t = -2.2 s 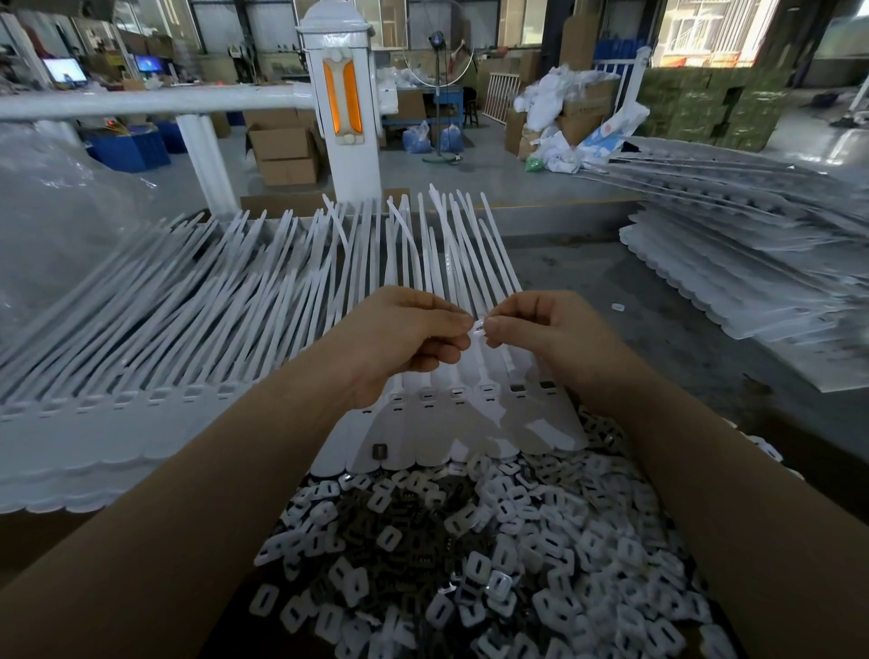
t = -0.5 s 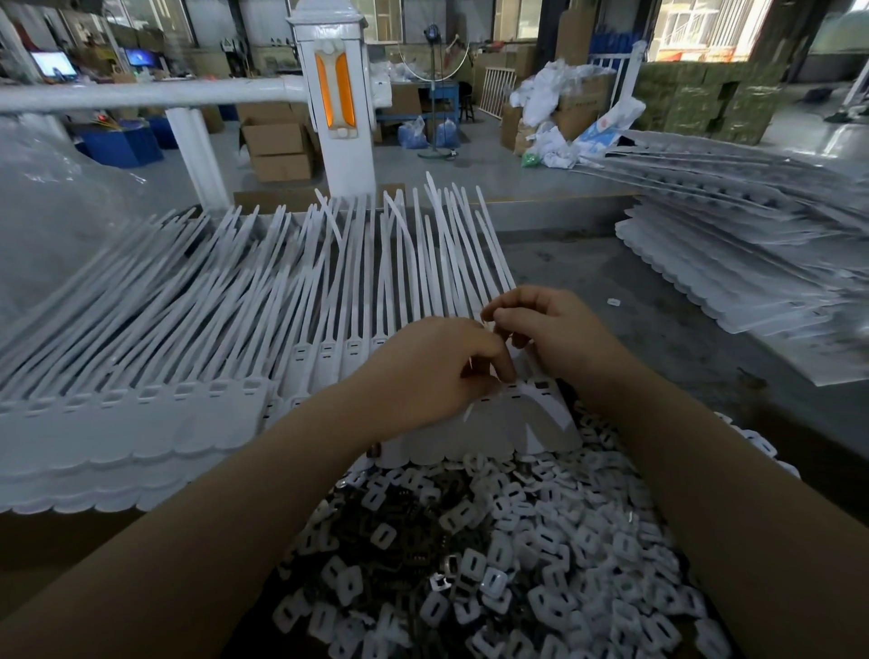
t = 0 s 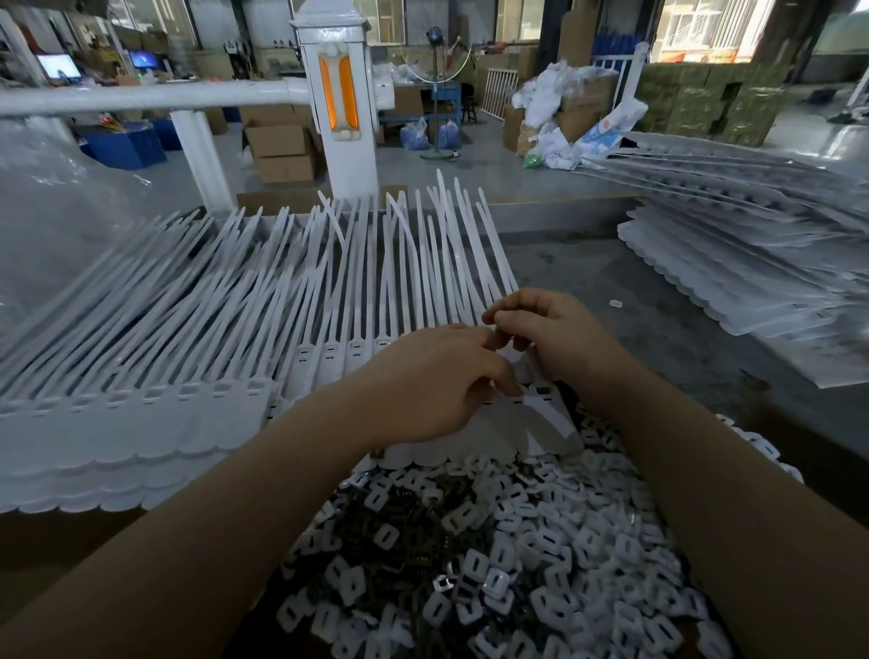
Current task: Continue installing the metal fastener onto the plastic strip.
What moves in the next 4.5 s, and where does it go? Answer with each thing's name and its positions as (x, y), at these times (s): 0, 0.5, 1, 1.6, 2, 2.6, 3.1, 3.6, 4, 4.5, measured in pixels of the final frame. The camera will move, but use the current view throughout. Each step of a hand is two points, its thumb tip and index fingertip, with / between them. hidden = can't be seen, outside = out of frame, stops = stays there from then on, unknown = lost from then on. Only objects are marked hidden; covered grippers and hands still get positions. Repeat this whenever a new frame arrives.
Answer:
small white plastic cap: hidden hidden (511, 451) (471, 329) (466, 339) (477, 324) hidden hidden hidden hidden
left hand: (498, 379)/(525, 387) (538, 513)/(555, 477) (513, 441)/(523, 434) (463, 332)/(467, 327) (468, 339)/(462, 331) (469, 320)/(468, 331) (541, 358)/(533, 379) (543, 373)/(545, 377) (541, 379)/(555, 363) (541, 385)/(555, 380)
right hand: (498, 312)/(483, 318) (501, 311)/(487, 318) (501, 312)/(485, 319) (482, 327)/(477, 320) (471, 333)/(466, 330) (478, 314)/(474, 324) (512, 295)/(497, 301) stops

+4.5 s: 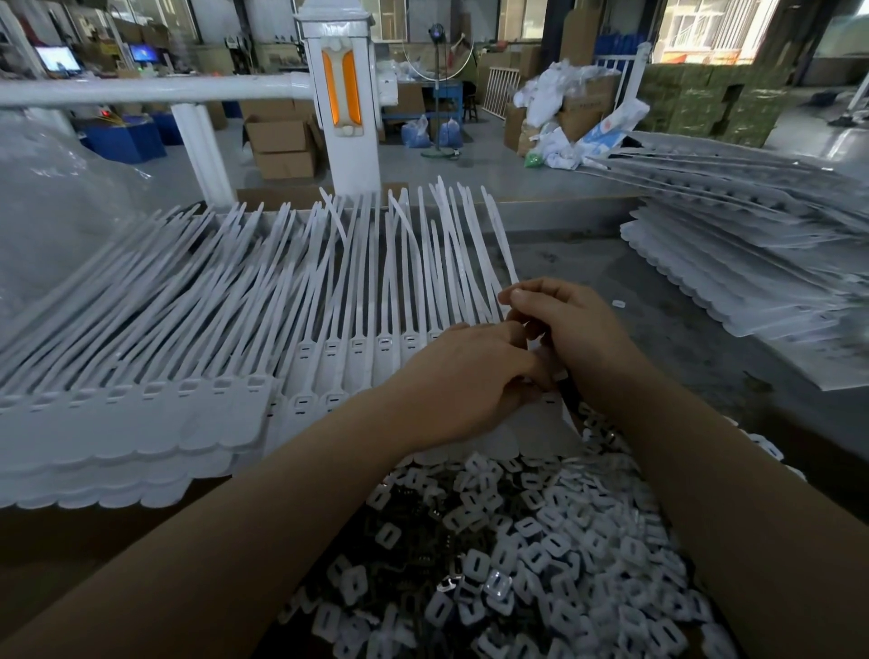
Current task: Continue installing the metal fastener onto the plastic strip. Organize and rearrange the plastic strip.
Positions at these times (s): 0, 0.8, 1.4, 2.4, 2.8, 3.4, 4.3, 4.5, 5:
white plastic seal strip sheet: (333, 406) (333, 406) (333, 406) (333, 406) (430, 405) (435, 405) (421, 364) (419, 362) (431, 332)
left hand: (542, 385)/(556, 380) (547, 386)/(563, 375) (478, 365)/(509, 310) (390, 475)/(390, 393) (405, 481)/(399, 376) (414, 467)/(388, 393) (409, 409)/(391, 341) (413, 400)/(397, 345) (422, 401)/(397, 321)
right hand: (514, 292)/(496, 298) (511, 294)/(495, 299) (523, 287)/(505, 291) (522, 292)/(509, 298) (535, 296)/(524, 302) (543, 298)/(535, 305) (552, 275)/(541, 265) (559, 265)/(554, 253) (550, 269)/(551, 250)

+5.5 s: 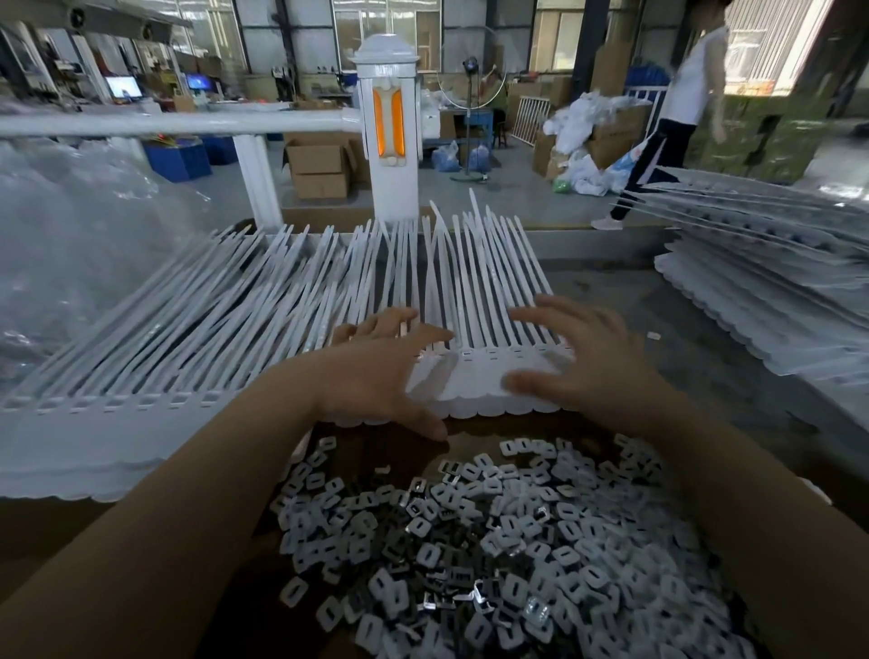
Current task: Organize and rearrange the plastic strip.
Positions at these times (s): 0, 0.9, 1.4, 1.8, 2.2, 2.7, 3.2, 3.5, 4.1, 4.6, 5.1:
white plastic seal strip sheet: (462, 364) (425, 366) stops
white plastic seal strip sheet: (149, 413) (149, 413) (80, 419) (233, 401) (302, 320) (442, 397) (467, 356) (467, 375) (443, 382) (446, 378) (448, 411)
left hand: (447, 437)/(451, 334) (371, 347)/(341, 311) (330, 409)/(288, 403) (319, 323)/(287, 339) (367, 193)/(371, 240) (503, 308)/(477, 281) (435, 403)/(454, 271) (430, 437)/(437, 338) (426, 397)/(434, 312) (431, 387)/(451, 335) (431, 427)/(440, 352)
right hand: (496, 382)/(505, 307) (493, 381)/(484, 339) (502, 363)/(493, 360) (502, 360)/(495, 363) (497, 337)/(487, 363) (523, 317)/(500, 338) (613, 295)/(593, 310) (584, 317)/(584, 286) (452, 417)/(438, 357) (442, 436)/(430, 378) (429, 430)/(427, 401)

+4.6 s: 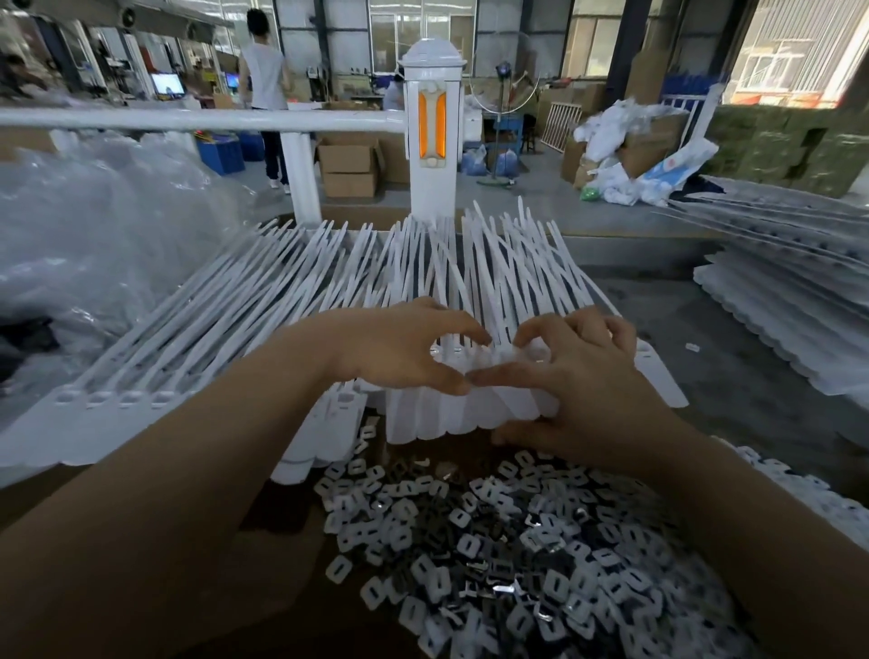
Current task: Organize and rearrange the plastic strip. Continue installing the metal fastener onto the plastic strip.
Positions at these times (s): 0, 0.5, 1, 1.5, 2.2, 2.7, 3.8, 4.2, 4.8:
white plastic seal strip sheet: (509, 374) (515, 405) (506, 421) (485, 439) stops
small metal fastener: hidden hidden hidden (471, 411) (468, 402) (472, 393) (420, 389) (452, 393) (426, 385)
left hand: (474, 384)/(494, 335) (472, 424)/(483, 351) (466, 479)/(474, 332) (425, 363)/(431, 311) (465, 391)/(467, 370) (474, 389)/(478, 380) (417, 380)/(420, 391) (454, 386)/(454, 396) (429, 375)/(428, 381)
right hand: (485, 434)/(472, 377) (476, 425)/(470, 398) (455, 507)/(436, 485) (472, 410)/(475, 412) (477, 385)/(476, 397) (471, 376)/(471, 390) (470, 399)/(466, 402) (456, 390)/(453, 395) (462, 378)/(461, 388)

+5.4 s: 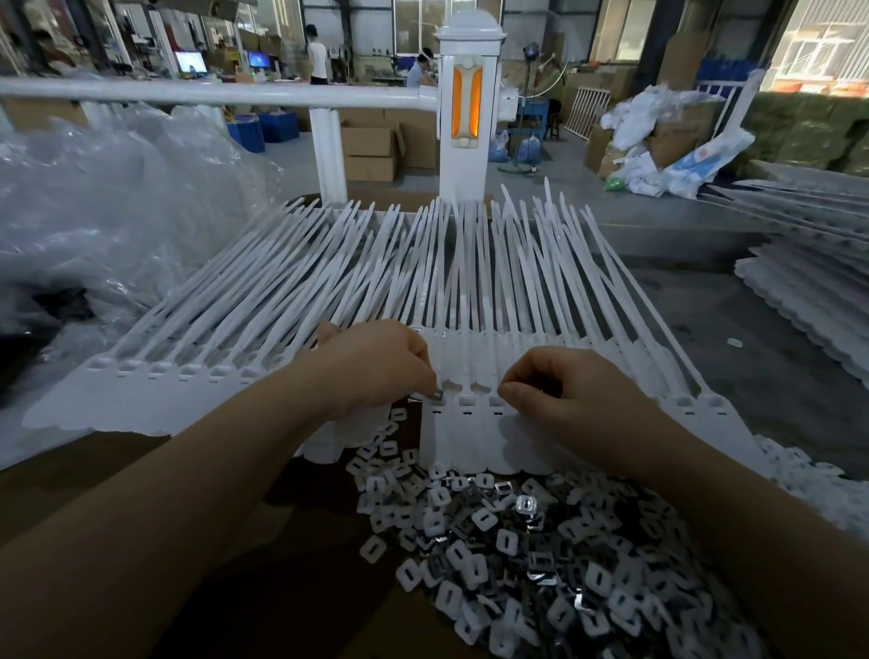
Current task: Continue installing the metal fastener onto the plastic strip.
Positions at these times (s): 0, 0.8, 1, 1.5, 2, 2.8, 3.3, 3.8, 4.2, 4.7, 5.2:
small white plastic cap: hidden hidden hidden hidden (522, 500) (503, 380) (442, 386) (437, 398) hidden hidden hidden
left hand: (440, 378)/(422, 383) (445, 386)/(422, 392) (444, 378)/(422, 387) (447, 387)/(421, 386) (461, 381)/(437, 377) (503, 375)/(499, 384) (442, 385)/(438, 388) (443, 390)/(432, 393) (446, 394)/(421, 383) (447, 391)/(424, 383) (443, 397)/(427, 391)
right hand: (496, 384)/(498, 388) (494, 390)/(495, 393) (495, 391)/(495, 393) (514, 464)/(510, 454) (508, 518)/(504, 493) (501, 372)/(499, 386) (503, 388)/(499, 390) (502, 392)/(497, 393) (502, 394)/(497, 394) (490, 503)/(480, 489) (485, 539)/(478, 519)

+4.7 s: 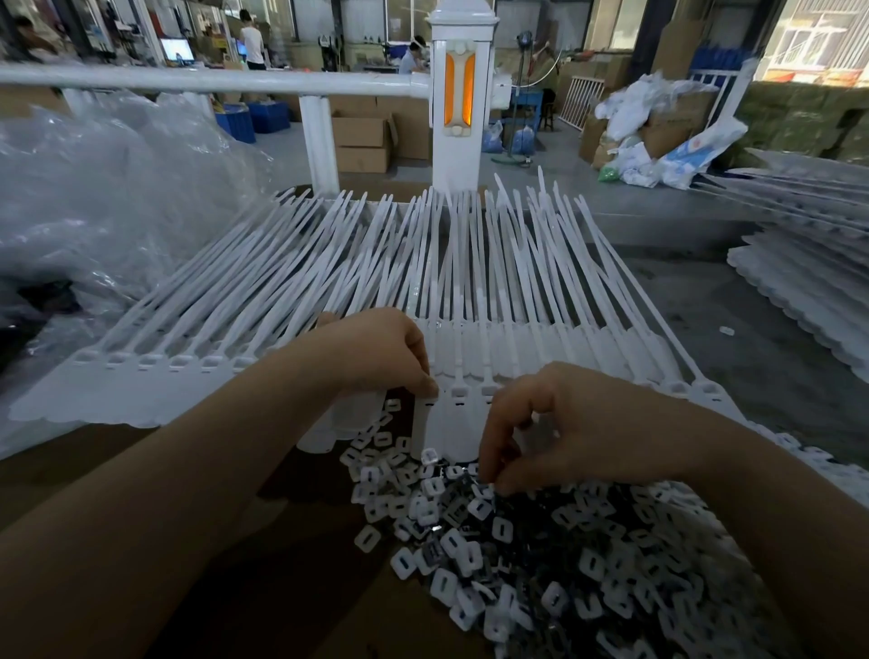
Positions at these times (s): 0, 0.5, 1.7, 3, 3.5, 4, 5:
small metal fastener: hidden hidden (486, 471) (491, 387) (505, 349) (502, 357) (469, 391)
left hand: (443, 382)/(420, 374) (439, 387)/(423, 382) (472, 367)/(469, 370) (482, 394)/(470, 405) (491, 350)/(493, 360) (496, 353)/(491, 364) (474, 386)/(459, 389)
right hand: (487, 491)/(477, 478) (482, 527)/(475, 508) (484, 470)/(480, 467) (487, 401)/(489, 383) (508, 338)/(504, 353) (503, 342)/(500, 363) (501, 379)/(501, 379)

